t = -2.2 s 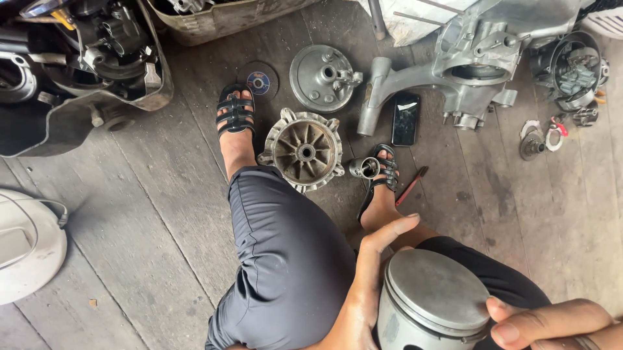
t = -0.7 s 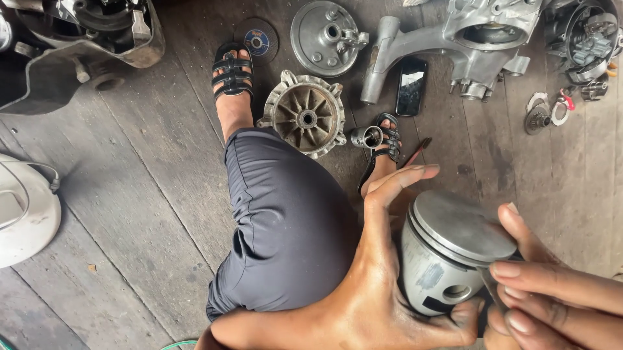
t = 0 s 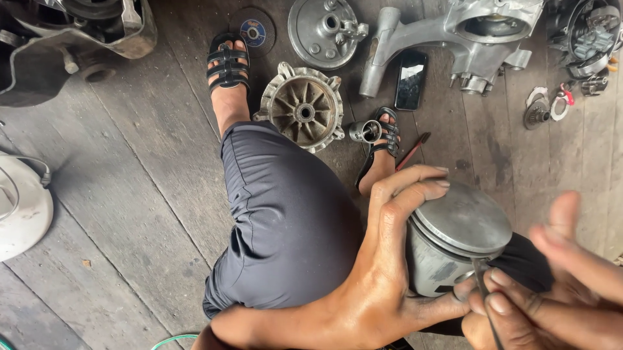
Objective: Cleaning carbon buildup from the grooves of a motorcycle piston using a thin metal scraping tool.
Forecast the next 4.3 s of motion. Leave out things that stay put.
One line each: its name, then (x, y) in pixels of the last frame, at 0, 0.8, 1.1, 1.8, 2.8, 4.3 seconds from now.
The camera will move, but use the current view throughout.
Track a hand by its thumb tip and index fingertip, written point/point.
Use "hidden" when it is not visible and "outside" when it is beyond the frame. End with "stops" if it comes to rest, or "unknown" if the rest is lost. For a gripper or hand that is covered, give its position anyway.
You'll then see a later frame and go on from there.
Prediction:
silver motorcycle piston: (455, 238) (443, 244) (442, 240) (438, 242) (453, 285) (453, 247)
thin metal scraper blade: (488, 306) (502, 299) (486, 300) (495, 298) (511, 317) hidden
left hand: (482, 296)/(440, 188) (470, 286)/(423, 188) (473, 286)/(424, 185) (468, 275)/(422, 184) (454, 307)/(446, 228) (460, 294)/(450, 191)
right hand: (498, 293)/(518, 228) (512, 288)/(482, 261) (487, 293)/(468, 274) (503, 282)/(485, 271) (501, 270)/(486, 253) unknown

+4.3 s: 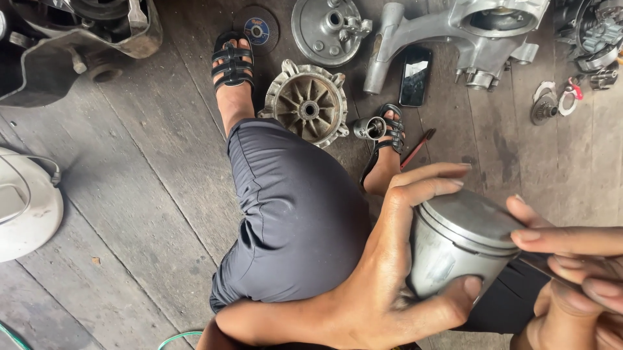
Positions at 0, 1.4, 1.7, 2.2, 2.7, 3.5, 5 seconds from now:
silver motorcycle piston: (462, 243) (452, 230) (454, 233) (453, 237) (462, 247) (467, 261) (457, 247)
thin metal scraper blade: hidden (499, 298) (494, 299) (501, 299) (509, 302) (529, 308) (543, 215)
left hand: (469, 291)/(459, 187) (474, 272)/(429, 183) (477, 276)/(434, 186) (475, 282)/(434, 190) (472, 289)/(435, 195) (484, 304)/(447, 204) (494, 295)/(462, 190)

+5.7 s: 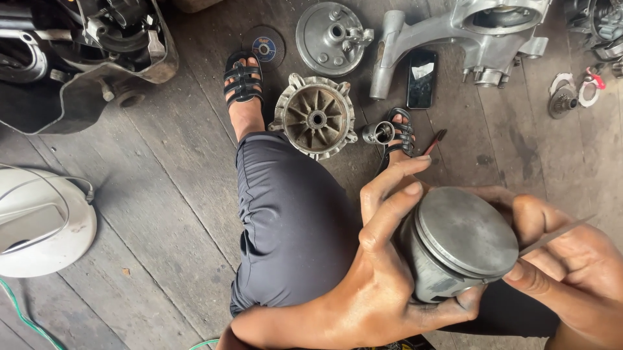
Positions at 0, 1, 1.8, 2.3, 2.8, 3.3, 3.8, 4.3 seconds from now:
silver motorcycle piston: (457, 247) (462, 229) (469, 232) (449, 226) (446, 220) (442, 245) (437, 260) (440, 259)
thin metal scraper blade: (555, 235) (550, 214) (554, 256) (557, 276) (529, 288) (493, 304) (473, 305) (486, 306)
left hand: (483, 281)/(414, 190) (431, 238)/(422, 195) (420, 237)/(414, 190) (437, 241)/(416, 189) (472, 269)/(406, 187) (478, 299)/(447, 193) (474, 293)/(446, 209) (475, 294)/(449, 205)
right hand: (506, 271)/(518, 269) (511, 243)/(524, 226) (549, 231)/(547, 227) (567, 280)/(562, 264) unknown

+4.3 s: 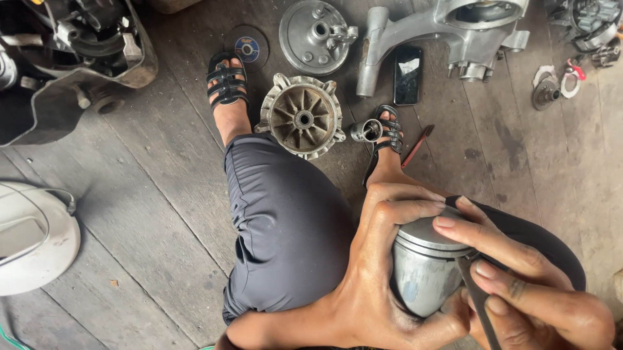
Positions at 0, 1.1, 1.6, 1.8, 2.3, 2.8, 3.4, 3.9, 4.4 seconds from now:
silver motorcycle piston: (431, 261) (438, 258) (430, 260) (429, 263) (431, 267) (434, 277) (427, 266) (430, 279) (426, 275)
thin metal scraper blade: (479, 303) (470, 309) (461, 310) (468, 309) (482, 309) (491, 306) (448, 310) (489, 314) (480, 304)
left hand: (467, 294)/(439, 206) (460, 298)/(446, 214) (457, 297)/(442, 222) (451, 299)/(440, 226) (443, 294)/(442, 228) (429, 299)/(443, 225) (444, 297)/(452, 232) (436, 312)/(448, 243) (433, 300)/(445, 231)
right hand: (492, 300)/(477, 286) (481, 313)/(463, 282) (472, 317)/(460, 285) (484, 313)/(464, 274) (502, 312)/(464, 282) (506, 299)/(494, 296) (452, 305)/(460, 294) (505, 314)/(465, 280) (488, 298)/(449, 265)

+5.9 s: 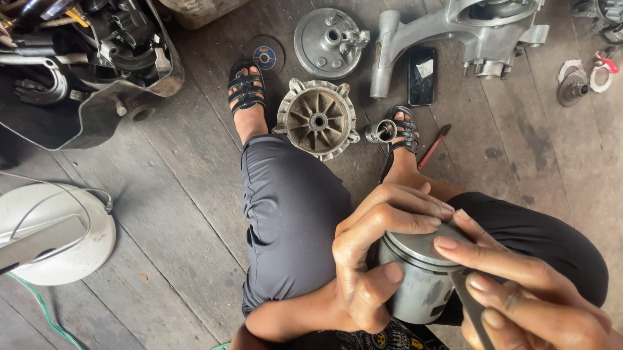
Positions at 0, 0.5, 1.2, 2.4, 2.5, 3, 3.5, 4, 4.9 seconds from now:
silver motorcycle piston: (422, 271) (417, 277) (423, 265) (429, 280) (431, 281) (435, 290) (428, 274) (426, 261) (426, 257)
thin metal scraper blade: (472, 311) (486, 308) (476, 297) (549, 300) (554, 291) (566, 286) (534, 283) (522, 291) (491, 302)
left hand: (404, 275)/(439, 232) (371, 257)/(427, 239) (393, 239)/(426, 222) (413, 246)/(425, 228) (415, 251)/(430, 234) (418, 272)/(429, 253) (407, 249)/(423, 225) (406, 237)/(420, 212) (418, 232)/(428, 215)
right hand: (481, 312)/(468, 292) (506, 307)/(463, 285) (490, 296)/(461, 276) (508, 289)/(475, 241) (509, 292)/(510, 263) (555, 279)/(532, 271) (487, 284)/(533, 265) (478, 269)/(499, 260) (488, 267)/(484, 249)

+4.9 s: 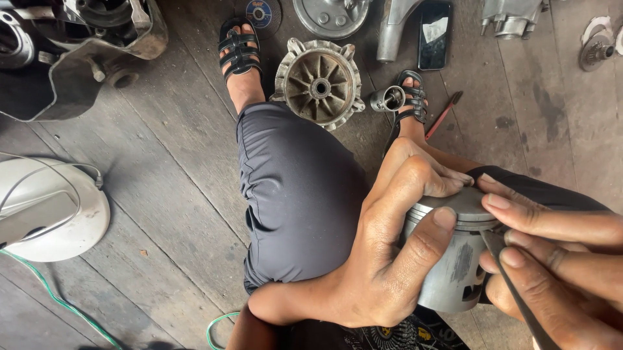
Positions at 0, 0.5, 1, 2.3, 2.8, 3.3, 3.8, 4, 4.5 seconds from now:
silver motorcycle piston: (455, 248) (456, 246) (456, 246) (459, 256) (459, 259) (463, 259) (460, 272) (463, 282) (463, 280)
thin metal scraper blade: (514, 290) (513, 291) (500, 294) (503, 294) (512, 299) (525, 299) (562, 304) (592, 287) (609, 246)
left hand: (447, 219)/(460, 199) (448, 222)/(456, 201) (450, 229)/(453, 202) (449, 227)/(460, 211) (445, 226)/(461, 209) (445, 229)/(459, 215) (431, 227)/(455, 211) (429, 230)/(459, 220) (424, 249)/(459, 231)
right hand: (514, 252)/(510, 232) (518, 252)/(513, 223) (472, 286)/(500, 272) (507, 272)/(499, 265) (477, 283)/(501, 279) (520, 265)/(516, 266) (512, 289)/(546, 278) (577, 283)/(593, 262) (614, 244)/(584, 220)

